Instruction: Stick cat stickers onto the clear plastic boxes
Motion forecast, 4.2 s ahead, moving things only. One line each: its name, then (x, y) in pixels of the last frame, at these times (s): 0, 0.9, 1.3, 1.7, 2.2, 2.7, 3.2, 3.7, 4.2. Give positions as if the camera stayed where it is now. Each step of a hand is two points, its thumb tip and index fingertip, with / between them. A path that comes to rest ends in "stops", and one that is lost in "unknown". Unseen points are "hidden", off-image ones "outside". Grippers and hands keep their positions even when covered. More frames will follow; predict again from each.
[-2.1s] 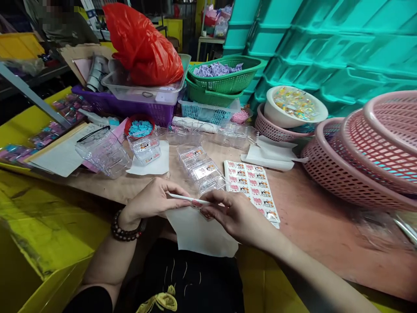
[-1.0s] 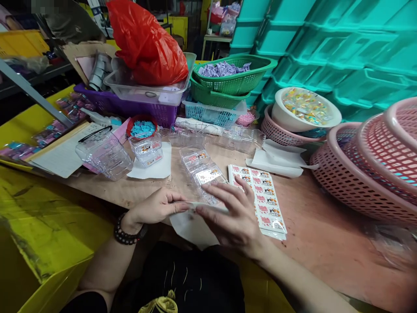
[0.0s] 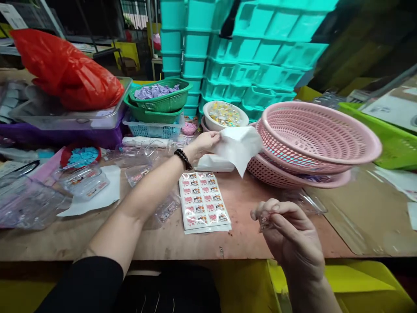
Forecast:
white sticker backing sheet: (211, 150) (223, 155) stops
cat sticker: (265, 223) (158, 190) (129, 171) (131, 160) (131, 162) (132, 161) (134, 162) (137, 164) (138, 164)
right hand: (273, 212)/(272, 213) (163, 185)/(169, 188) (132, 164)/(141, 168) (129, 159)/(142, 161) (132, 161)/(143, 160) (130, 161)/(142, 161) (132, 159)/(143, 161) (137, 164)/(149, 162) (157, 157)/(166, 163)

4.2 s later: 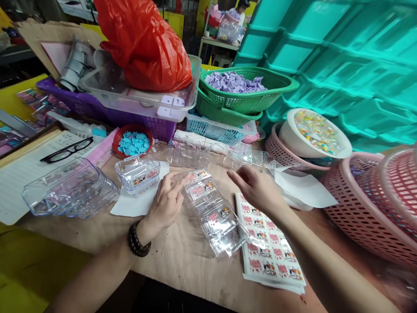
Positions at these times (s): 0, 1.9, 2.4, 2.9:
right hand: (227, 176)/(233, 183) outside unknown

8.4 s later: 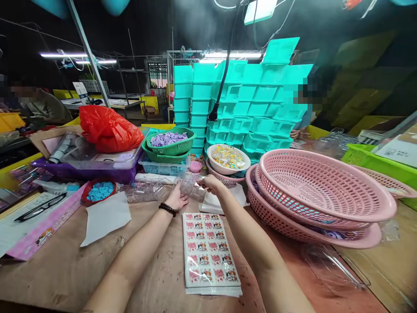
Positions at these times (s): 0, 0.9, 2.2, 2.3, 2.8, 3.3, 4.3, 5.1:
clear plastic box: (197, 188) (162, 251) (154, 249) stops
clear plastic box: (186, 182) (166, 212) (160, 208) stops
cat sticker sheet: (208, 250) (208, 250) (223, 285) outside outside outside outside (104, 297)
cat sticker: hidden hidden hidden hidden hidden hidden outside (148, 229)
left hand: (180, 181)/(184, 185) (157, 200)/(160, 204) (219, 266)/(210, 228) (224, 272)/(218, 260) outside outside outside (132, 239)/(140, 226)
right hand: (195, 177)/(196, 178) (165, 259)/(162, 265) (236, 293)/(238, 288) outside/(233, 310) outside outside outside (150, 224)/(162, 230)

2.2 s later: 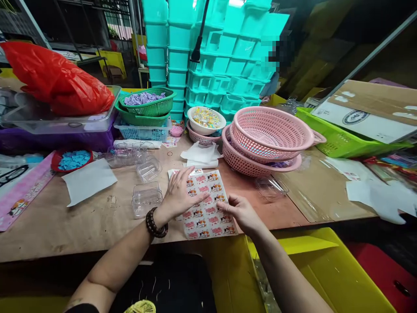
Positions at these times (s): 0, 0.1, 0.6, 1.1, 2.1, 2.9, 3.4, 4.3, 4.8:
cat sticker sheet: (207, 205) (206, 222) (193, 250) (177, 268) (154, 288) (112, 233) (108, 232) (111, 232) (112, 235)
cat sticker: hidden hidden hidden hidden (161, 251) (139, 179) stops
left hand: (205, 193)/(196, 171) (208, 194)/(203, 191) (194, 224)/(194, 223) (188, 230)/(188, 230) (168, 225)/(156, 240) (127, 191)/(133, 181) (130, 193)/(135, 179) stops
right hand: (217, 204)/(217, 204) (217, 217)/(214, 214) (201, 214)/(202, 217) (189, 226)/(195, 230) (178, 257)/(164, 275) (142, 175)/(154, 180) stops

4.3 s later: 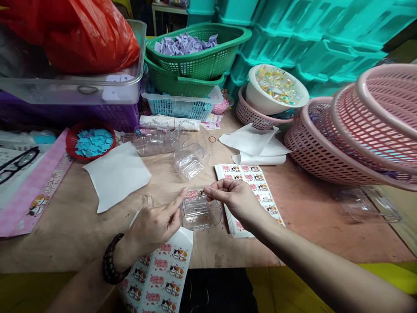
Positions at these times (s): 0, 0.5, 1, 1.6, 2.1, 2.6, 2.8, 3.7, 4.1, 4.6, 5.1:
cat sticker sheet: (158, 270) (159, 271) (160, 271) (159, 271) (167, 256) (165, 258) (165, 255) outside outside outside outside
left hand: (177, 209)/(188, 186) (178, 208)/(183, 184) (179, 208)/(185, 185) (179, 209)/(185, 184) (178, 210)/(194, 191) stops
right hand: (199, 189)/(210, 192) (200, 189)/(211, 193) (200, 188)/(210, 193) (199, 188)/(210, 193) (198, 191)/(210, 194) (207, 187)/(226, 190) (208, 210)/(214, 208) (232, 284)/(228, 244) outside outside outside

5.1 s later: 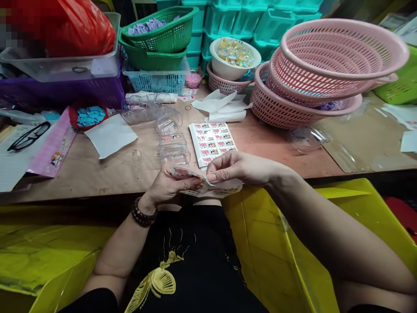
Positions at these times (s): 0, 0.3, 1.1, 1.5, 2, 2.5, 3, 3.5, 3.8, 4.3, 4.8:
clear plastic box: (173, 149) (173, 149) (173, 149) (173, 149) (173, 149) (173, 149) (173, 149) (173, 149) (173, 149) (176, 146) (111, 133)
cat sticker sheet: (203, 183) (199, 182) (188, 189) (180, 189) (153, 188) (154, 179) (157, 178) (161, 183) (159, 187) (154, 206) (128, 200)
cat sticker: hidden hidden (189, 167) (188, 143) (176, 147) (173, 147) (174, 146) (176, 149) (176, 148) (175, 146) hidden
left hand: (203, 182)/(201, 177) (203, 184)/(199, 180) (196, 177)/(192, 164) (166, 184)/(167, 190) (153, 156)/(162, 158) (155, 153)/(163, 150) (160, 155)/(168, 145) (163, 157)/(172, 147) (160, 157)/(169, 147) (167, 158)/(160, 143) (101, 154)/(91, 146)
right hand: (208, 181)/(212, 181) (202, 183)/(207, 182) (196, 177)/(192, 181) (192, 136)/(201, 140) (174, 139)/(185, 143) (171, 138)/(183, 143) (171, 138)/(184, 142) (176, 143)/(191, 139) (184, 144)/(198, 145) (188, 150)/(191, 148) (127, 126)/(124, 126)

